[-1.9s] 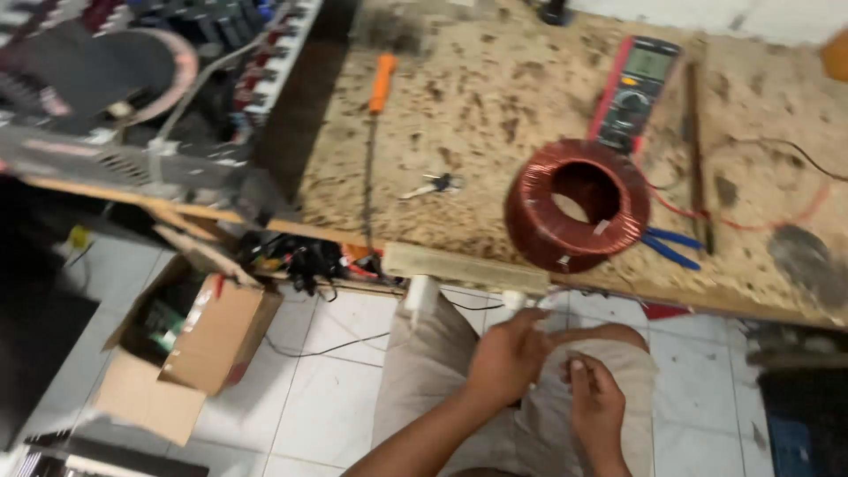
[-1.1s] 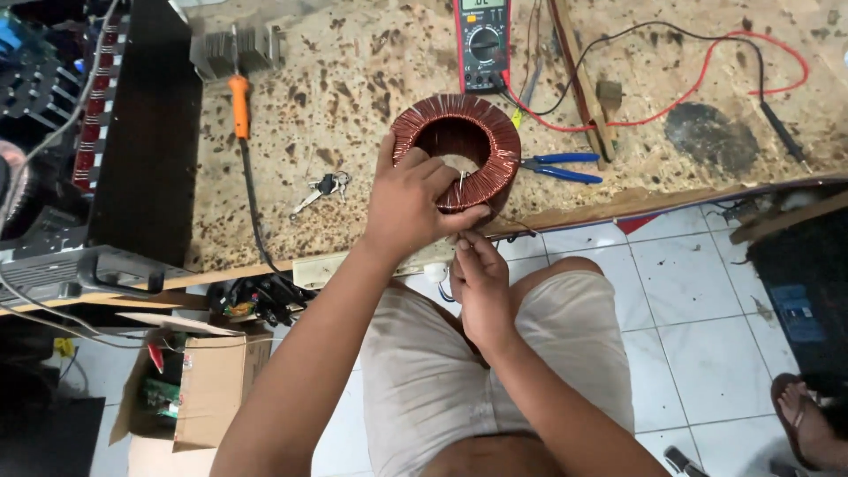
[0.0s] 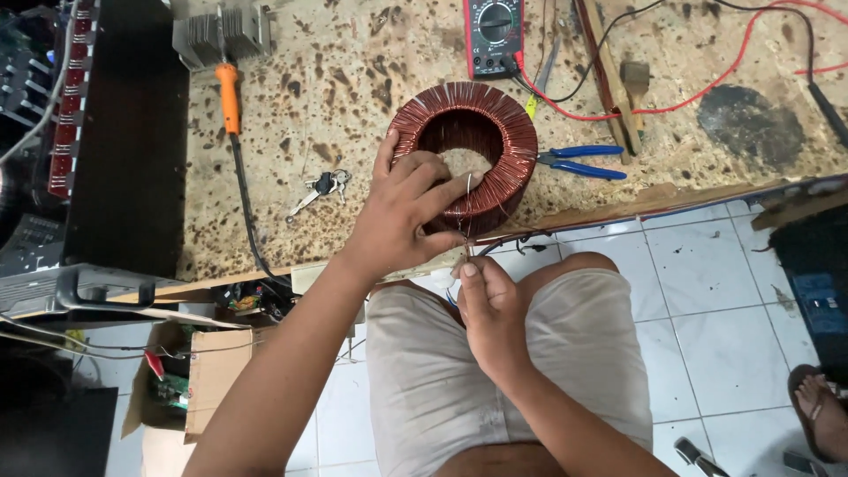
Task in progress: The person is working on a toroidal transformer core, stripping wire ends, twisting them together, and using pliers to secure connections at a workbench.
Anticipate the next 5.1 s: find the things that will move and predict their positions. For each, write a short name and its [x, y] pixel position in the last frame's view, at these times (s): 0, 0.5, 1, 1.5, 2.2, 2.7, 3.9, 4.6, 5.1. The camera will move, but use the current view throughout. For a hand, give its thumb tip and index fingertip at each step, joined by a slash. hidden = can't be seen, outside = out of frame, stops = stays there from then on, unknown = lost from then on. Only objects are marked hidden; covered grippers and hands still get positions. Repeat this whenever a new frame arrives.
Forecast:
left hand: [470, 244]/[476, 179] [471, 232]/[468, 178] [475, 232]/[467, 180] [478, 232]/[468, 180] [477, 233]/[466, 181] [469, 274]/[472, 276] [469, 275]/[481, 265] [463, 273]/[469, 254] [464, 268]/[469, 252]
right hand: [471, 268]/[452, 279] [480, 278]/[452, 281] [491, 281]/[477, 273] [476, 283]/[467, 286] [497, 278]/[488, 264] [490, 279]/[491, 286] [493, 276]/[489, 277] [503, 276]/[497, 272] [479, 278]/[474, 271]

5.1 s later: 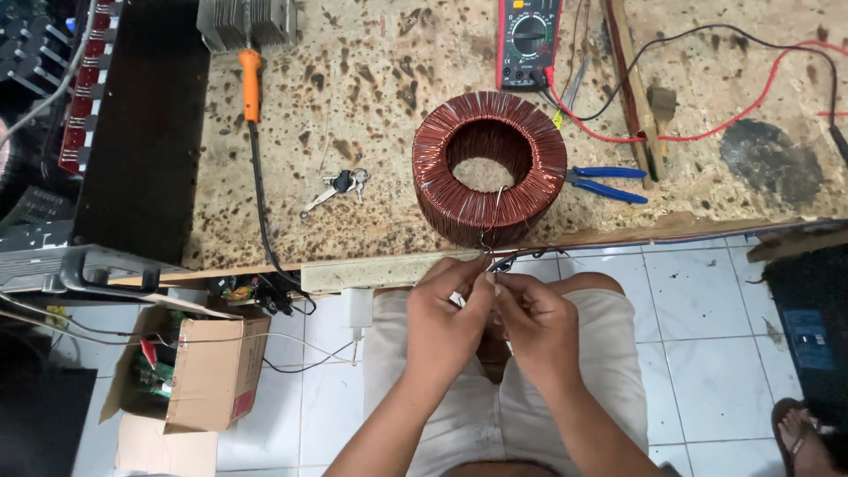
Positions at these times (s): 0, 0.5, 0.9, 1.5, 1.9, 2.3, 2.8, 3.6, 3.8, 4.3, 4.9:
left hand: [485, 280]/[490, 263] [477, 287]/[486, 262] [487, 274]/[480, 252] [451, 247]/[466, 248] [458, 257]/[472, 273] [451, 250]/[468, 270] [434, 228]/[447, 247] [442, 232]/[457, 249] [435, 230]/[449, 244] [429, 217]/[445, 232] [531, 260]/[533, 239]
right hand: [497, 291]/[491, 282] [510, 239]/[500, 245] [495, 271]/[487, 270] [498, 269]/[487, 267] [512, 259]/[492, 258] [513, 244]/[493, 241] [514, 253]/[498, 253] [519, 251]/[499, 250] [518, 256]/[501, 256] [512, 264]/[495, 260] [482, 264]/[473, 269]

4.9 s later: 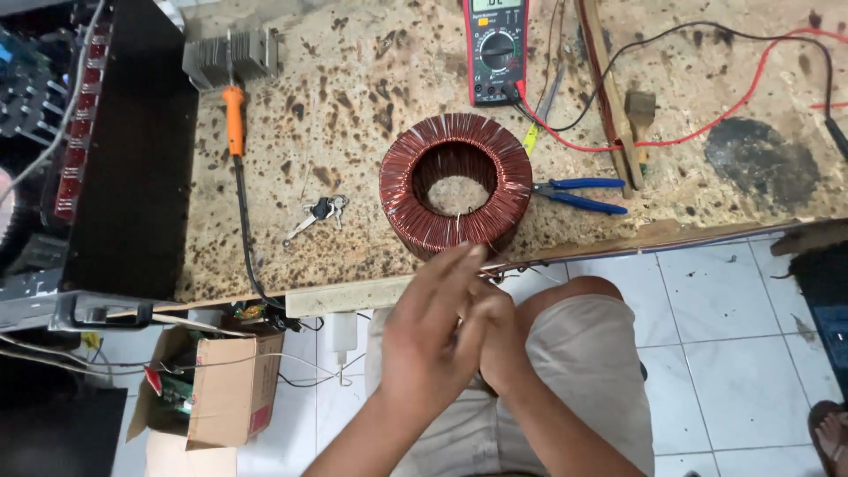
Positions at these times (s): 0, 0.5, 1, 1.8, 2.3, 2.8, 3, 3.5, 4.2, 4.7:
small blue-handled wire cutters: [578, 193] [578, 193] [578, 193] [578, 193] [564, 198] [630, 197] [577, 310] [502, 302] [493, 306] [489, 301]
left hand: [478, 290]/[478, 270] [447, 295]/[454, 295] [450, 273]/[462, 281] [463, 267]/[462, 281] [454, 288]/[477, 282] [447, 294]/[467, 282] [454, 290]/[468, 287] [459, 305]/[459, 290] [456, 304]/[452, 290] [448, 304]/[451, 297]
right hand: [448, 289]/[440, 294] [478, 268]/[469, 291] [496, 306]/[478, 289] [496, 320]/[491, 362] [571, 211]/[566, 184] [603, 209]/[599, 173] [549, 315]/[548, 295] [500, 312]/[479, 280] [479, 313]/[463, 285] [474, 313]/[480, 301]

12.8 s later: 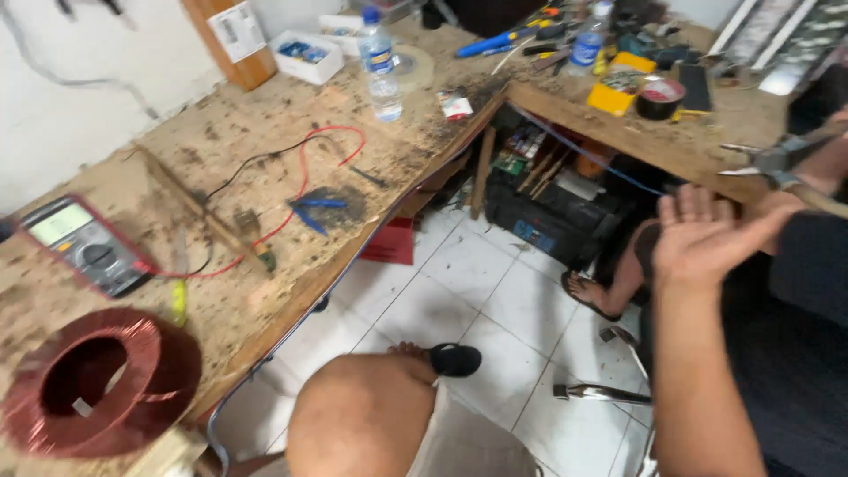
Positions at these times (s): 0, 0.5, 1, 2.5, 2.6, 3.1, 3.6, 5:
large pliers with teal and tan handles: [784, 164] [597, 214] [452, 253] [27, 313] [14, 327] [26, 344] outside outside

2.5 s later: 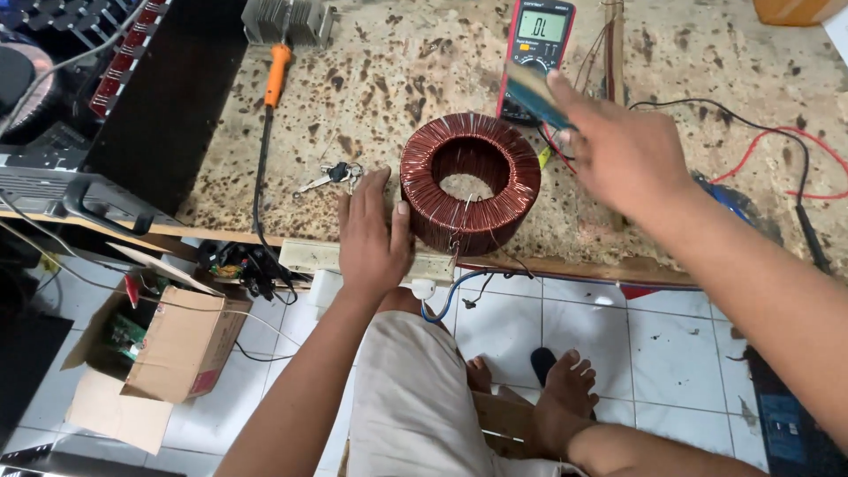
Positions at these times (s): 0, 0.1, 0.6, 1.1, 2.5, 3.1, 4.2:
large pliers with teal and tan handles: [537, 98] [510, 98] [492, 114] [469, 85] [457, 106] [444, 130] [530, 101]
right hand: [576, 151]/[547, 74] [571, 162]/[533, 83] [537, 137]/[510, 80] [505, 122]/[487, 67] [483, 150]/[467, 106] [483, 159]/[456, 124] [550, 150]/[548, 97]

